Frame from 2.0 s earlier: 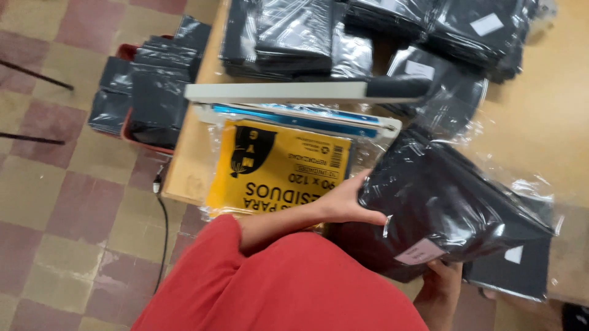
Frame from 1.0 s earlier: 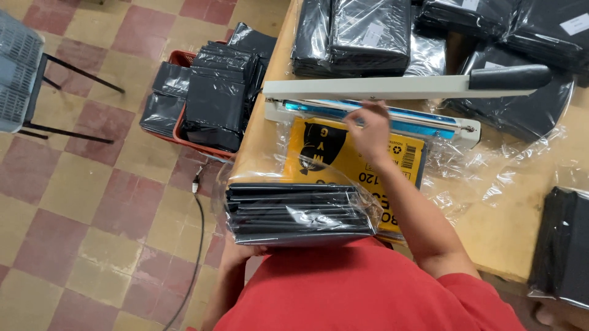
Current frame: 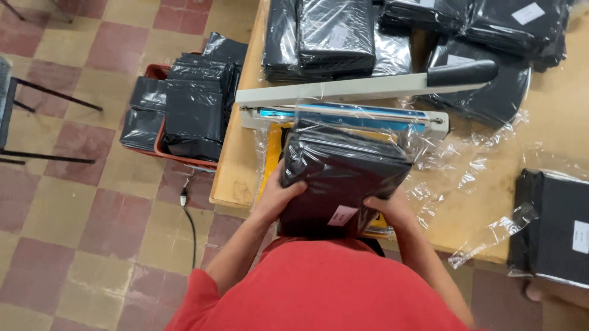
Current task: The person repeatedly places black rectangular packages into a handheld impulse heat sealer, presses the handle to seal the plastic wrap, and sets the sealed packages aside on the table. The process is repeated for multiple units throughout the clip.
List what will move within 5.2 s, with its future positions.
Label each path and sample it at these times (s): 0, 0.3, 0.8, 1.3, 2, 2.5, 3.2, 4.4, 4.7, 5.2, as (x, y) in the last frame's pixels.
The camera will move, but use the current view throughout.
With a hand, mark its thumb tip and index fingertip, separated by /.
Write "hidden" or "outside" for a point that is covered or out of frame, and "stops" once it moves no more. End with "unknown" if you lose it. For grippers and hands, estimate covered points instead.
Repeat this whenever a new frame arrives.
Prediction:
black bag package in clear wrap: (339, 184) (340, 180) (337, 186) (334, 184) (336, 181) (332, 174) stops
white impulse heat sealer with black handle: (354, 103) (354, 103) (354, 103) (354, 103) (354, 103) (354, 103) (354, 103) (344, 109) stops
left hand: (308, 186)/(298, 160) (323, 133)/(308, 124) (306, 116)/(307, 123) (281, 111)/(283, 115) (286, 125)/(287, 124) (281, 110)/(281, 111) (282, 114)/(290, 114) (282, 114)/(276, 117) (286, 114)/(278, 118) (318, 130)/(301, 134)
right hand: (354, 202)/(367, 171) (357, 167)/(375, 149) (372, 118)/(374, 121) (379, 118)/(379, 119) (376, 119)/(376, 118) (381, 114)/(381, 113) (381, 109)/(379, 108) (348, 88)/(361, 97) (340, 96)/(358, 102) (340, 95)/(359, 104)

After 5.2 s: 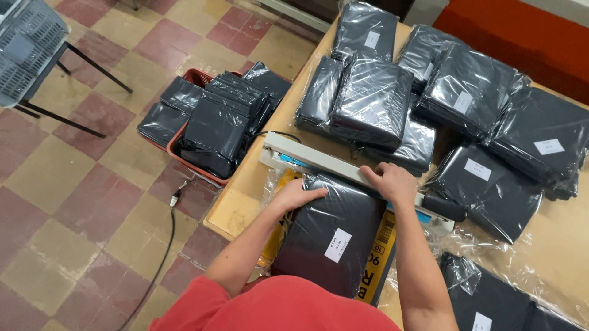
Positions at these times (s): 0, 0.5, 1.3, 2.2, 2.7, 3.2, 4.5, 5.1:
black bag package in clear wrap: (329, 234) (331, 234) (331, 236) (331, 238) (329, 239) (326, 237) (447, 305) (531, 272)
left hand: (331, 193)/(313, 188) (337, 193)/(320, 185) (334, 193)/(315, 186) (332, 199)/(315, 189) (328, 202)/(313, 191) (326, 198)/(313, 188) outside/(489, 266) outside
right hand: (361, 166)/(375, 178) (362, 166)/(376, 179) (362, 166)/(377, 181) (362, 167)/(378, 183) (362, 167)/(379, 185) (361, 166)/(378, 184) (422, 319)/(421, 290) (542, 308)/(524, 284)

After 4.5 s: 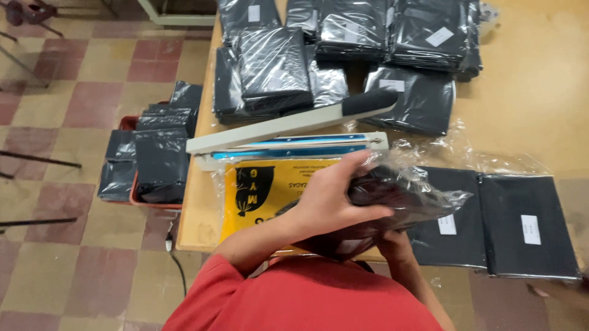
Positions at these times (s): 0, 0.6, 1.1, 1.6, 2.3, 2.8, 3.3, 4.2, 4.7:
black bag package in clear wrap: (377, 210) (457, 149) (413, 89) (404, 89) stops
black bag package in clear wrap: (528, 226) (528, 226) (528, 226) (528, 226) (528, 226) (533, 224) (511, 222) (525, 261) (565, 242)
black bag package in clear wrap: (448, 221) (448, 221) (448, 221) (448, 221) (448, 221) (448, 221) (443, 212) (436, 212) (429, 212)
clear plastic offcut strip: hidden hidden hidden (327, 141) (359, 214) (381, 185) hidden hidden hidden
left hand: (385, 215)/(370, 158) (379, 231)/(383, 217) (307, 225)/(312, 216) (277, 241)/(286, 229) (336, 239)/(344, 232) (371, 197)/(374, 186) (442, 227)/(443, 218) (412, 192)/(394, 188) (497, 258)/(468, 209)
right hand: (384, 233)/(377, 210) (476, 174)/(458, 162) (411, 103)/(405, 98) (333, 132)/(333, 121) (367, 221)/(367, 222) (481, 186)/(497, 179) (527, 212)/(525, 216) (546, 276)/(546, 268) outside/(581, 262)

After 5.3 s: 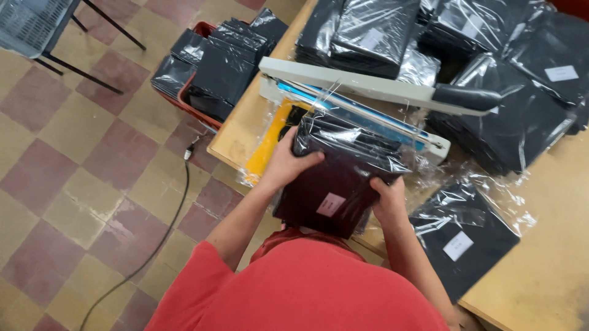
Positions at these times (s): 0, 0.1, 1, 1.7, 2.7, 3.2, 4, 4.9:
black bag package in clear wrap: (336, 179) (320, 162) (315, 152) (307, 143) (309, 152) (311, 147) stops
left hand: (329, 158)/(312, 135) (320, 135)/(307, 119) (308, 88)/(310, 97) (302, 87)/(303, 90) (303, 95)/(301, 98) (305, 88)/(307, 90) (300, 94)/(302, 93) (299, 94)/(301, 94)
right hand: (362, 178)/(376, 166) (350, 160)/(367, 152) (380, 120)/(381, 124) (395, 113)/(398, 116) (375, 113)/(380, 118) (380, 118)/(381, 120) (379, 124)/(383, 128) (383, 122)/(392, 122)

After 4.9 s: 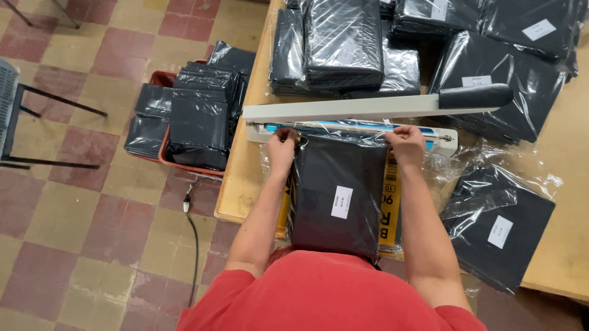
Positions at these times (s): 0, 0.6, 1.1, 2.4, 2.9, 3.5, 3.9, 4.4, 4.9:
white impulse heat sealer with black handle: (359, 120) (359, 120) (359, 120) (348, 125) (352, 126) stops
left hand: (293, 131)/(295, 131) (290, 130)/(296, 128) (288, 128)/(287, 125) (375, 184)/(371, 149) (322, 174)/(294, 150) (318, 166)/(297, 165) (320, 166)/(300, 165) (329, 165)/(306, 160) (323, 166)/(303, 162)
right hand: (387, 134)/(395, 131) (391, 128)/(385, 127) (390, 125)/(389, 125) (353, 106)/(365, 112) (347, 111)/(366, 119) stops

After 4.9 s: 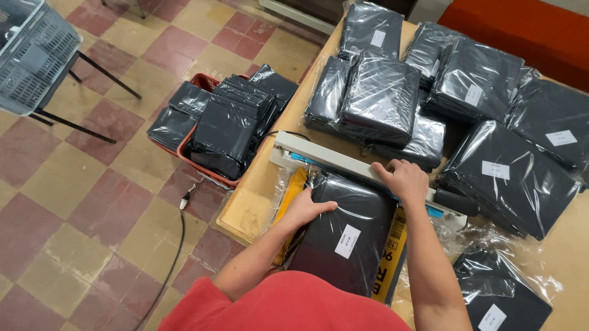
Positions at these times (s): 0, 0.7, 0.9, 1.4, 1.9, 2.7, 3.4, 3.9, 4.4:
black bag package in clear wrap: (345, 233) (331, 236) (336, 242) (454, 295) outside outside stops
black bag package in clear wrap: (499, 294) (499, 294) (499, 294) (499, 294) (499, 294) (505, 310) (506, 322) outside outside
left hand: (336, 206)/(316, 196) (317, 219)/(302, 204) (322, 222)/(303, 203) (478, 330)/(469, 261) outside/(540, 298) (464, 317)/(448, 289) (476, 305)/(457, 275) outside/(534, 288) outside/(510, 282)
right hand: (372, 163)/(388, 174) (379, 166)/(393, 163) (374, 210)/(394, 195) (418, 307)/(411, 277) outside outside (518, 321)/(526, 311) outside/(581, 324) outside

